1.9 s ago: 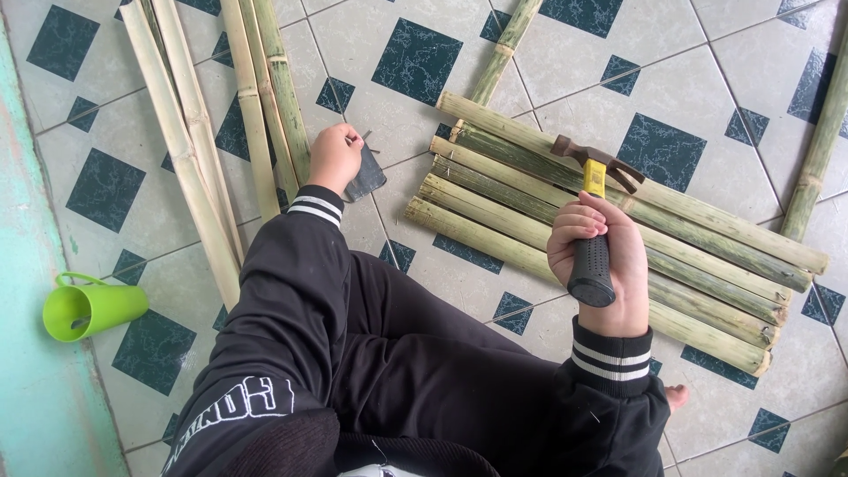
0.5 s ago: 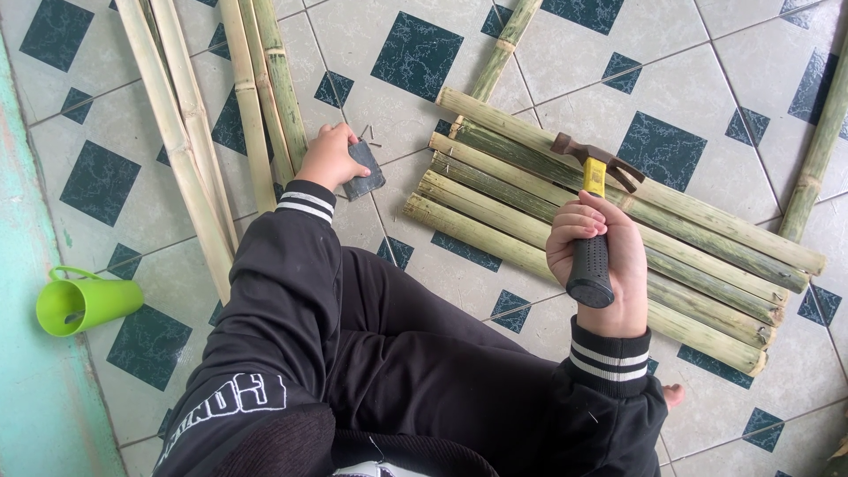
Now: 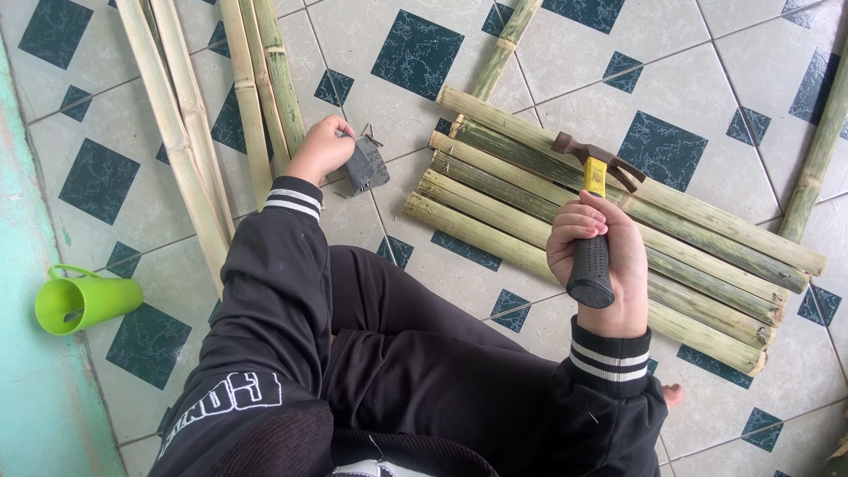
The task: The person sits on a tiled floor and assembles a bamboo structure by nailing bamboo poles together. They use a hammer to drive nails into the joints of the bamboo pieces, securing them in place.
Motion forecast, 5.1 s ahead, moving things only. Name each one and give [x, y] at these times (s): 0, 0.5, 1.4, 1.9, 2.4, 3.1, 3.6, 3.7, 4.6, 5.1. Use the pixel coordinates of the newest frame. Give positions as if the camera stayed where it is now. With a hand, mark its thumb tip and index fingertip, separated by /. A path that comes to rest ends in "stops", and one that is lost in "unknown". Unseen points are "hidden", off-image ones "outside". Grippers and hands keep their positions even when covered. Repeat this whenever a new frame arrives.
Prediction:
left hand: [346, 146]/[352, 140] [345, 147]/[335, 134] [363, 160]/[357, 157] [355, 160]/[351, 158] [373, 172]/[357, 166] [367, 173]/[363, 173] [406, 159]/[412, 157] [419, 161]/[427, 155] [407, 139]/[411, 132] [346, 161]/[344, 154]

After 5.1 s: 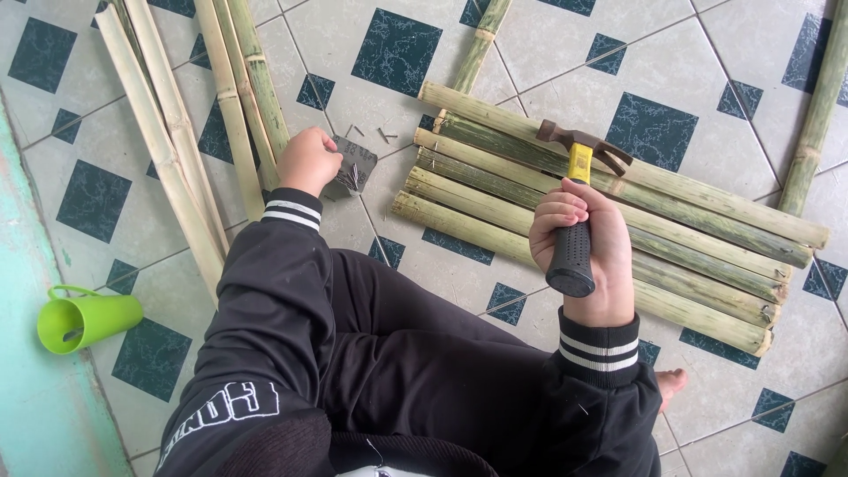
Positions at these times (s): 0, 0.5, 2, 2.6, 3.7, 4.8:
small metal nail: hidden hidden [436, 143] [463, 174] hidden [458, 268]
left hand: [334, 161]/[332, 155] [347, 160]/[328, 158] [435, 138]/[439, 138] [462, 170]/[474, 172] [464, 271]/[453, 264] [385, 158]/[387, 151]

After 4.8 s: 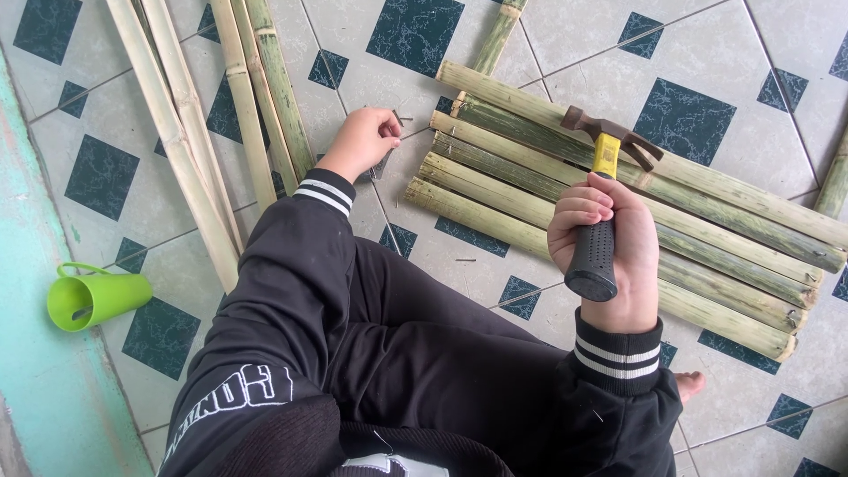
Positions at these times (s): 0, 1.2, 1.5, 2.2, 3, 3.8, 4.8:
claw hammer with yellow and black handle: [606, 167] [602, 166] [603, 166] [605, 169] [573, 166] [545, 199] [545, 199]
grey paper packet of nails: [375, 167] [366, 159] [368, 158] [365, 153] hidden [357, 179] [357, 179]
left hand: [396, 145]/[397, 138] [366, 150]/[368, 137] [359, 138]/[348, 130] [337, 133]/[335, 135] [396, 143]/[395, 150] [482, 187]/[479, 144] [491, 207]/[488, 153]
right hand: [591, 170]/[603, 184] [593, 171]/[607, 190] [594, 170]/[607, 189] [595, 172]/[606, 188] [560, 201]/[578, 207] [463, 249]/[487, 252] outside

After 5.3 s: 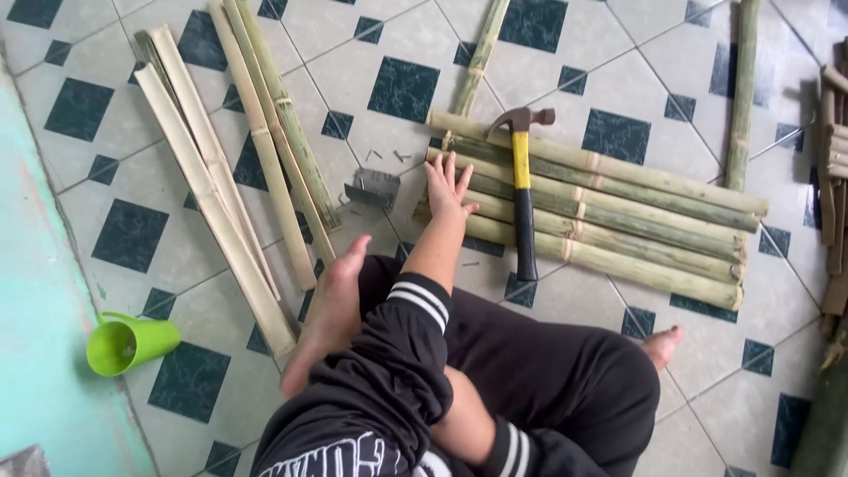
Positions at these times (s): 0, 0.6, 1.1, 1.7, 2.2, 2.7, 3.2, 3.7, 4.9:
left hand: [476, 209]/[467, 176] [477, 209]/[465, 168] [482, 202]/[472, 161] [558, 328]/[509, 339] [562, 459]/[526, 469] [574, 432]/[536, 427] [464, 196]/[449, 229] [469, 144]/[467, 161] [452, 204]/[446, 211]

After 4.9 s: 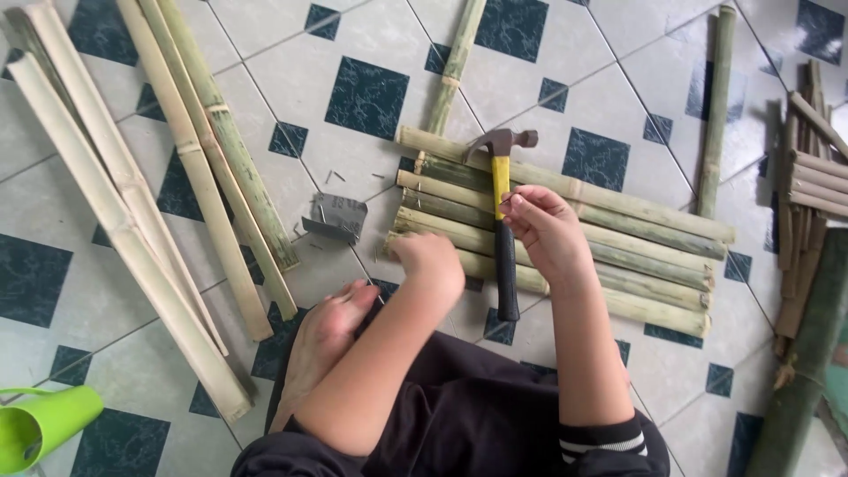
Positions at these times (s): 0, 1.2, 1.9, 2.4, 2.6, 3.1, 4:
bamboo slat panel with two cross poles: [562, 236] [562, 236] [562, 236] [562, 236] [562, 236] [581, 226] [585, 232]
left hand: [439, 253]/[430, 254] [419, 188]/[403, 174] [421, 191]/[412, 179] [431, 181]/[410, 176] [438, 204]/[409, 172] [430, 189]/[405, 166] [422, 180]/[416, 189]
right hand: [514, 198]/[518, 190] [505, 190]/[511, 188] stops

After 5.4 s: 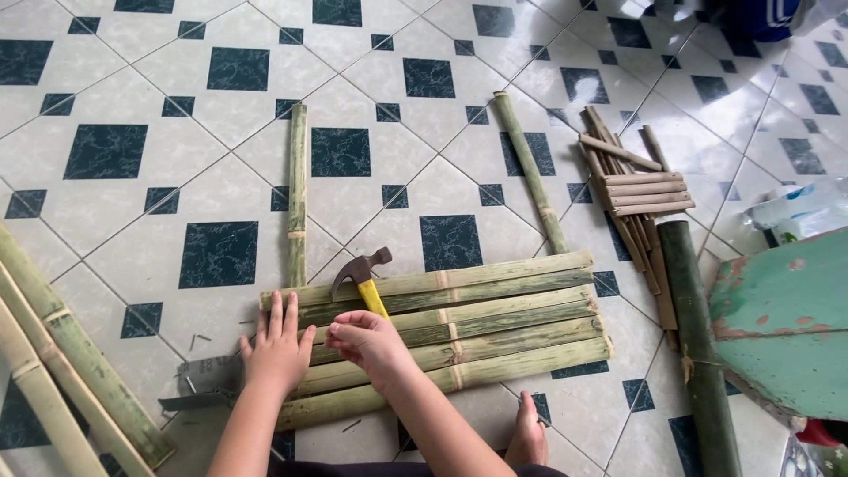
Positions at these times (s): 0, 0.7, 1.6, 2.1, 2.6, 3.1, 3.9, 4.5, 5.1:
claw hammer with yellow and black handle: [376, 305] [376, 305] [376, 305] [410, 329] [421, 336] [408, 342] [377, 350] stops
small metal nail: [330, 331] [331, 332] [345, 338] [333, 305] [311, 308] [295, 317] [291, 311] stops
left hand: [309, 328]/[291, 295] [307, 322]/[302, 316] [347, 342]/[353, 328] [331, 308]/[339, 299] [316, 311]/[315, 309] [298, 315]/[297, 313] [285, 312]/[285, 310] [288, 312]/[288, 310] [288, 308]/[292, 309]
right hand: [335, 328]/[337, 321] [340, 330]/[340, 324] [360, 332]/[358, 330] [393, 338]/[417, 314] [404, 341]/[412, 331] [368, 312]/[370, 323] [351, 305]/[346, 318] [344, 311]/[341, 322] [343, 311]/[340, 322]

